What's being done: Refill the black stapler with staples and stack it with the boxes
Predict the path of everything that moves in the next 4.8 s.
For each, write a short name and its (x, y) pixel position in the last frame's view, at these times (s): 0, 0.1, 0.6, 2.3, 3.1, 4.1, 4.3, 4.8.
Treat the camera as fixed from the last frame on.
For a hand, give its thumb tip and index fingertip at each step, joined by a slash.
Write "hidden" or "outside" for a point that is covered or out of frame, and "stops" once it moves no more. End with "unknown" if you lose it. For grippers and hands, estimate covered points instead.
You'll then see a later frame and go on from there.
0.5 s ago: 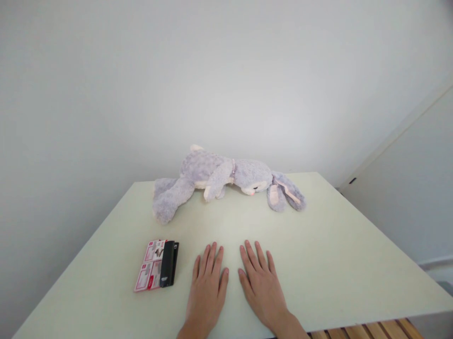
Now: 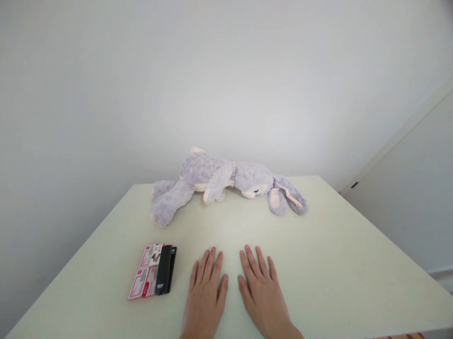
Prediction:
black stapler: (166, 269) (166, 269) (166, 269) (183, 260) (228, 252) stops
red and white staple box: (150, 282) (150, 282) (150, 282) (150, 282) (150, 282) (238, 280) (243, 278) (229, 283)
left hand: (223, 278)/(224, 254) (223, 278)/(224, 254) (223, 278)/(223, 255) (197, 311)/(205, 299) (210, 286)/(208, 262) (229, 291)/(235, 273) (227, 290)/(231, 270) (228, 292)/(230, 266)
right hand: (243, 278)/(241, 252) (243, 278)/(241, 252) (243, 277)/(241, 252) (187, 270)/(176, 252) (253, 237)/(246, 228) (248, 271)/(256, 284) (259, 269)/(262, 273) (240, 276)/(239, 284)

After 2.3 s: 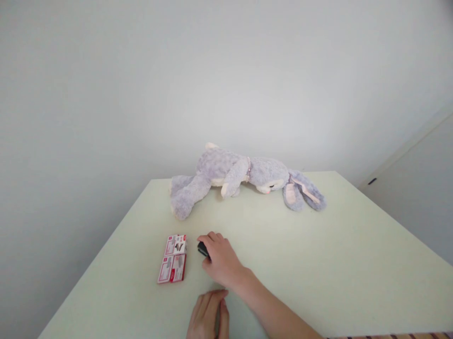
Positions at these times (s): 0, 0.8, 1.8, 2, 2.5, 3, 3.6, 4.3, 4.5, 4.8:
black stapler: (205, 250) (248, 245) (250, 245) (250, 245) (250, 245) (250, 245) (249, 244) (260, 255) stops
red and white staple box: (178, 268) (178, 268) (260, 271) (265, 269) (252, 273) (265, 267) (263, 271) (260, 273) stops
left hand: (221, 298)/(227, 288) (231, 276)/(229, 253) (251, 282)/(255, 264) (249, 280)/(252, 261) (249, 282)/(251, 258) (247, 273)/(248, 260) (230, 257)/(226, 245) (244, 269)/(243, 260) stops
right hand: (209, 259)/(199, 243) (273, 230)/(265, 222) (269, 263)/(276, 276) (279, 261)/(282, 265) (260, 267)/(259, 275) (279, 267)/(273, 258) (263, 273)/(260, 270) (251, 263)/(248, 263) (256, 261)/(252, 257) (260, 275)/(255, 272)

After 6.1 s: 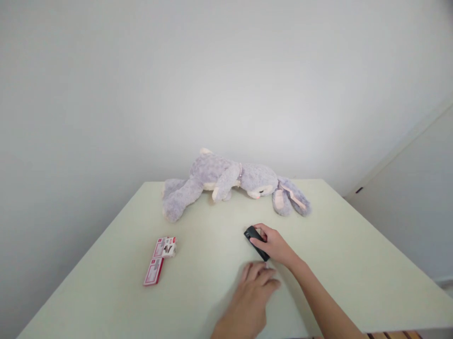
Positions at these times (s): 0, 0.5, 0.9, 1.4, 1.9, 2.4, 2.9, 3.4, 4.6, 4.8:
black stapler: (257, 243) (260, 267) (252, 271) (251, 271) (242, 267) stops
red and white staple box: (154, 271) (154, 271) (154, 271) (154, 271) (154, 271) (169, 279) (230, 274) (232, 275) hidden hidden
left hand: (271, 300)/(287, 288) (227, 274)/(224, 260) (228, 283)/(221, 280) (216, 300)/(242, 277) (232, 291)/(234, 258) (172, 286)/(168, 265) (224, 288)/(231, 262) (186, 253)/(189, 237) (208, 263)/(209, 245) (169, 244)/(164, 245)
right hand: (253, 239)/(253, 231) (256, 258)/(254, 250) (250, 262)/(247, 254) (250, 261)/(247, 254) (239, 259)/(237, 256) (239, 260)/(237, 254) (239, 260)/(236, 255) (239, 260)/(236, 255) (251, 260)/(250, 248) (247, 293)/(254, 258)

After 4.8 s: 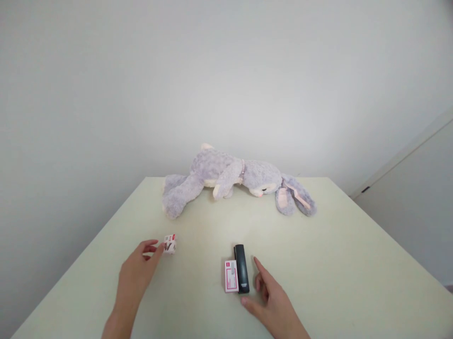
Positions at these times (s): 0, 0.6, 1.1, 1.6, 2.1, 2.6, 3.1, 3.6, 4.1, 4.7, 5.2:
black stapler: (241, 268) (242, 267) (242, 267) (247, 266) (308, 247) stops
red and white staple box: (231, 275) (231, 279) (231, 279) (238, 276) (302, 253) stops
small white box with stapler picture: (170, 244) (229, 252) (229, 252) (234, 250) (291, 233) stops
left hand: (168, 242)/(163, 242) (225, 255)/(228, 249) (224, 265)/(230, 251) (229, 271)/(237, 254) (290, 255)/(294, 241) (218, 265)/(221, 246) stops
right hand: (247, 295)/(255, 258) (243, 293)/(240, 255) (240, 300)/(238, 257) (246, 291)/(242, 257) (307, 267)/(301, 248) (260, 275)/(255, 257) (239, 272)/(239, 248) stops

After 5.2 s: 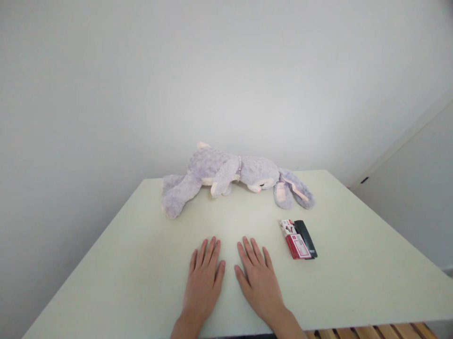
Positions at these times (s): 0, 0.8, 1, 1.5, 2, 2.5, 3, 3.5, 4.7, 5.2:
black stapler: (306, 239) (306, 239) (306, 239) (306, 239) (306, 239) (306, 239) (291, 240) (229, 260) (243, 258) (244, 252)
red and white staple box: (293, 251) (293, 251) (293, 251) (293, 251) (293, 251) (293, 251) hidden hidden (215, 271) (232, 283)
red and white staple box: (300, 246) (300, 246) (300, 246) (300, 246) (300, 246) (300, 246) (284, 247) (216, 269) (194, 233) (194, 233)
small white box with stapler picture: (288, 227) (288, 227) (288, 227) (288, 227) (288, 227) (288, 227) (277, 227) (217, 245) (216, 237) (216, 237)
left hand: (222, 264)/(222, 242) (222, 264)/(222, 242) (222, 264)/(221, 242) (222, 264)/(222, 242) (221, 264)/(222, 242) (254, 264)/(252, 240) (279, 236)/(277, 239) (215, 257)/(214, 252) (209, 264)/(213, 255) (234, 289)/(233, 268)

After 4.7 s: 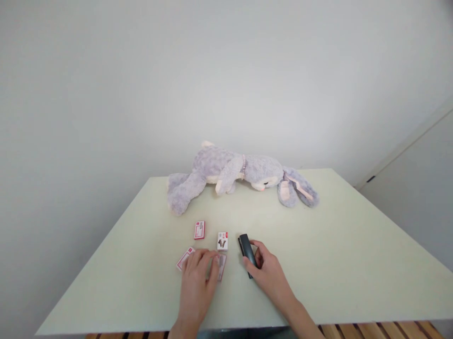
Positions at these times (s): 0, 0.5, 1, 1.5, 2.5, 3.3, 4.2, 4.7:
black stapler: (248, 254) (248, 249) (248, 251) (259, 247) (259, 247) (259, 247) (259, 246) (244, 251)
red and white staple box: (220, 266) (237, 278) (237, 280) (240, 279) (246, 274) (231, 275) (243, 272) (243, 271)
left hand: (214, 259)/(218, 251) (239, 283)/(238, 264) (240, 289)/(244, 264) (233, 290)/(235, 275) (235, 284)/(236, 262) (235, 282)/(237, 265) (245, 280)/(241, 258) (243, 280)/(243, 260)
right hand: (247, 258)/(248, 245) (254, 256)/(247, 242) (258, 240)/(255, 236) (269, 267)/(265, 273) (256, 260)/(253, 255) (240, 278)/(236, 280) (275, 248)/(275, 244) (243, 257)/(248, 251)

